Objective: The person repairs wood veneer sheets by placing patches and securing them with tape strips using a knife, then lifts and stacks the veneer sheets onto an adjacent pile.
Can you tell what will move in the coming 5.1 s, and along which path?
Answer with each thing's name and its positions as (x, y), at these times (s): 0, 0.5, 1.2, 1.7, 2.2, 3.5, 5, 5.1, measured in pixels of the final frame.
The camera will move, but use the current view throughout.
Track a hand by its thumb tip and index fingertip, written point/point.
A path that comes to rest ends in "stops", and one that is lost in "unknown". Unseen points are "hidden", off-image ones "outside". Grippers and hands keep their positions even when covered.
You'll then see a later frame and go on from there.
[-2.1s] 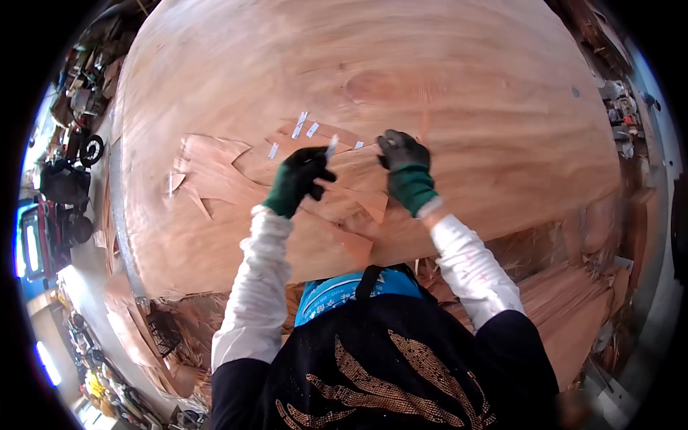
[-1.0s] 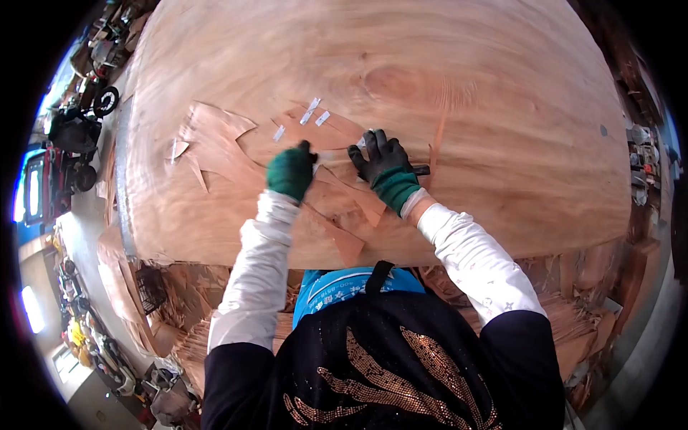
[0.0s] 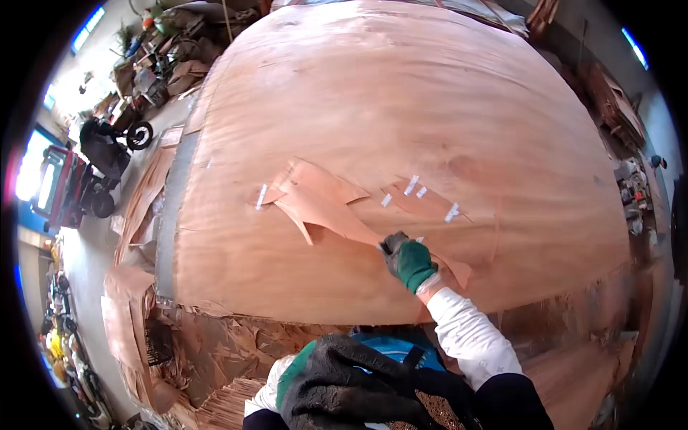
utility knife with dark handle: (384, 247) (547, 297) (616, 315) (632, 261) (611, 217) (620, 206) hidden (611, 224)
large irregular veneer scrap: (320, 203) (496, 289) (587, 318) (611, 260) (598, 233) (594, 231) (594, 233) (596, 237)
short white tape strip: (561, 392) (577, 413) hidden hidden hidden hidden hidden hidden
left hand: (345, 405)/(370, 391) (599, 375)/(592, 358) (592, 304)/(590, 298) (610, 249)/(609, 246) (603, 221)/(603, 208) (599, 235)/(601, 226) stops
right hand: (385, 247)/(388, 247) (548, 301)/(551, 297) (616, 318)/(617, 315) (634, 262)/(633, 262) (613, 219)/(612, 218) (612, 215)/(611, 215) (611, 225)/(609, 221) (604, 229)/(602, 225)

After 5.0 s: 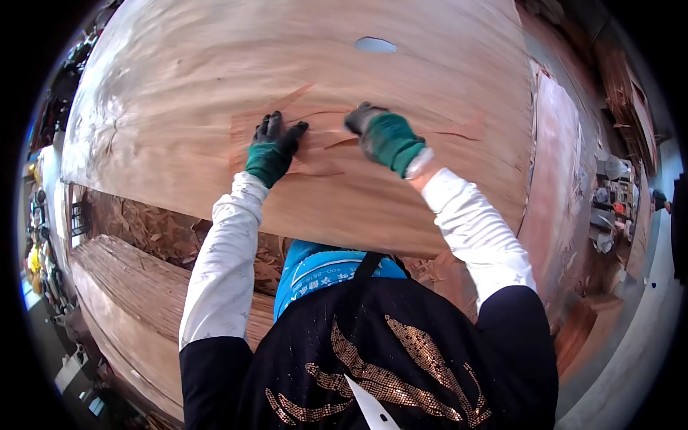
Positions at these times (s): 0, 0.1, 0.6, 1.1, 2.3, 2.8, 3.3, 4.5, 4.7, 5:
utility knife with dark handle: hidden (388, 135) (327, 128) (372, 147) (364, 134) (398, 142) hidden hidden hidden (438, 151)
large irregular veneer scrap: (316, 140) (309, 147) (262, 146) (176, 132) stops
short white tape strip: hidden hidden hidden hidden hidden (306, 129) (388, 125) (385, 128) (385, 133) (380, 129)
left hand: (293, 143)/(303, 124) (296, 147)/(302, 123) (222, 143)/(229, 143) (154, 122)/(159, 92) (291, 136)/(283, 137) (310, 140)/(310, 123) (387, 114)/(381, 119) (379, 128)/(372, 121) (383, 130)/(370, 120) (379, 135)/(368, 118)
right hand: (358, 129)/(352, 119) (340, 136)/(335, 127) (341, 142)/(328, 128) (320, 140)/(316, 120) (312, 141)/(300, 126) (346, 139)/(341, 127) (413, 142)/(408, 119) (405, 137)/(395, 117) (398, 144)/(391, 123) (389, 146)/(385, 133)

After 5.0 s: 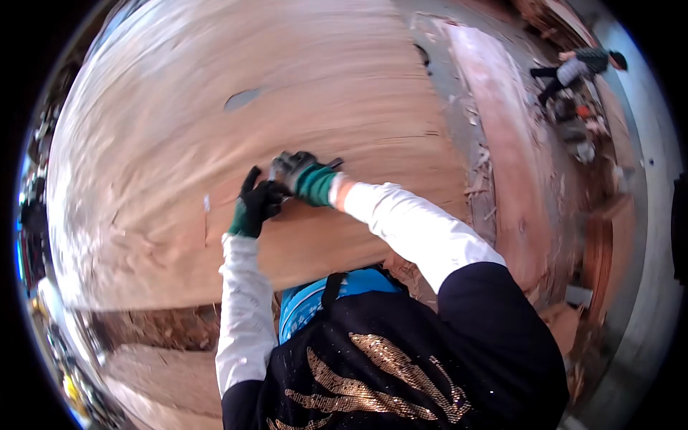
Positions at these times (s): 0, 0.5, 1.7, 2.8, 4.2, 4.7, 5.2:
utility knife with dark handle: (333, 164) (321, 186) hidden hidden (293, 164) (329, 95) (205, 153)
large irregular veneer scrap: (142, 231) (142, 231) (142, 231) (206, 232) (271, 164) (275, 161) (261, 184)
short white tape strip: (272, 174) (263, 224) stops
left hand: (266, 182)/(258, 170) (192, 240)/(190, 228) (118, 294)/(103, 274) (154, 274)/(168, 257) (223, 164)/(214, 146) (214, 157)/(205, 142) (202, 160)/(199, 145)
right hand: (285, 186)/(277, 175) (324, 199)/(318, 176) (321, 249)/(311, 225) (200, 273)/(181, 232) (297, 161)/(296, 161) (327, 99)/(327, 92) (210, 153)/(205, 149)

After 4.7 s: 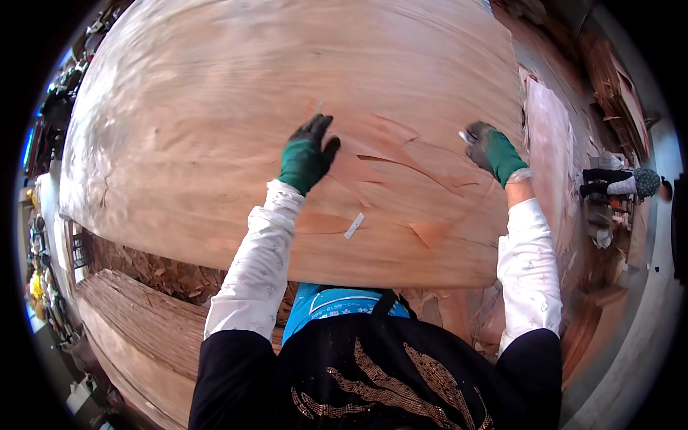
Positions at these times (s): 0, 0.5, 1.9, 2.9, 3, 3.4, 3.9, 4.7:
utility knife with dark handle: (468, 137) (314, 126) (403, 135) hidden hidden hidden (400, 111) (374, 151)
large irregular veneer scrap: (360, 156) (328, 166) (375, 157) (367, 154) (369, 155) (372, 160) (374, 157) (350, 175)
left hand: (331, 137)/(326, 117) (305, 130)/(309, 112) (354, 131)/(354, 122) (350, 131)/(349, 122) (350, 131)/(350, 121) (351, 132)/(351, 122) (355, 130)/(354, 122) (338, 177)/(343, 153)
right hand: (466, 140)/(465, 131) (321, 128)/(315, 120) (414, 135)/(403, 134) (340, 110)/(335, 109) (352, 108)/(346, 108) (389, 127)/(382, 122) (407, 127)/(402, 122) (378, 146)/(374, 136)

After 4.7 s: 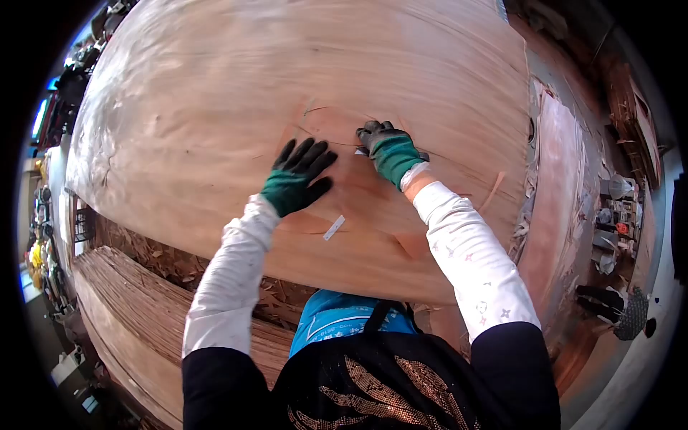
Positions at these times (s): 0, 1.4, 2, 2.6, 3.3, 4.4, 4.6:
utility knife with dark handle: (362, 152) (455, 278) hidden hidden hidden hidden hidden
long white tape strip: hidden hidden hidden hidden (507, 292) (580, 197) (560, 167)
thin veneer offcut with triangular end: (414, 243) (414, 243) (409, 195) hidden hidden hidden hidden
left hand: (321, 176)/(326, 151) (301, 230)/(295, 215) (407, 261)/(402, 253) (423, 349)/(418, 341) (499, 322)/(495, 315) (580, 201)/(571, 199) (563, 176)/(554, 166)
right hand: (366, 146)/(364, 135) (450, 283)/(452, 262) (504, 269)/(502, 264) (486, 231)/(486, 220) (498, 347)/(498, 341) (589, 194)/(587, 194) (564, 157)/(562, 157)

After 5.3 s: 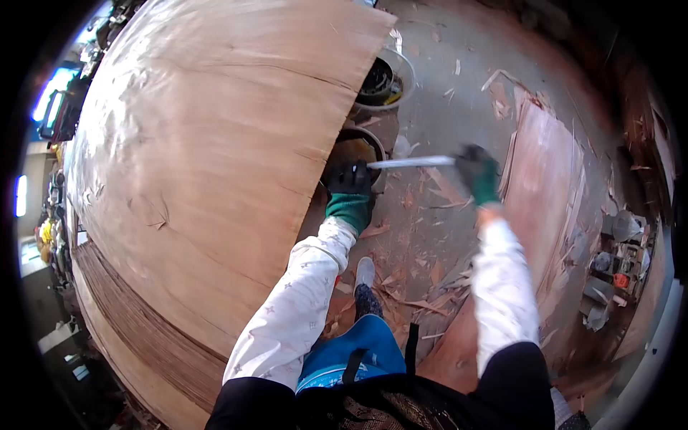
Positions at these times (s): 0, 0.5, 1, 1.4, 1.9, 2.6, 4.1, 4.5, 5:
utility knife with dark handle: hidden hidden hidden hidden hidden hidden (288, 366) (260, 350) (248, 341)
long white tape strip: (411, 162) (562, 313) (281, 412) (231, 396) (235, 402) (232, 350) (209, 335) (214, 359) (147, 321)
left hand: (370, 192)/(371, 170) (435, 300)/(444, 263) (257, 420)/(261, 415) (181, 389)/(177, 381) (232, 411)/(235, 402) (229, 360)/(234, 354) (208, 344)/(210, 341) (205, 334)/(207, 323) (150, 332)/(151, 320)
right hand: (462, 158)/(462, 151) (524, 343)/(527, 340) (316, 406)/(315, 406) (297, 395)/(297, 393) (235, 402)/(237, 400) (262, 358)/(256, 351) (253, 348)/(243, 336) (221, 335)/(212, 321) (209, 333)/(209, 323)

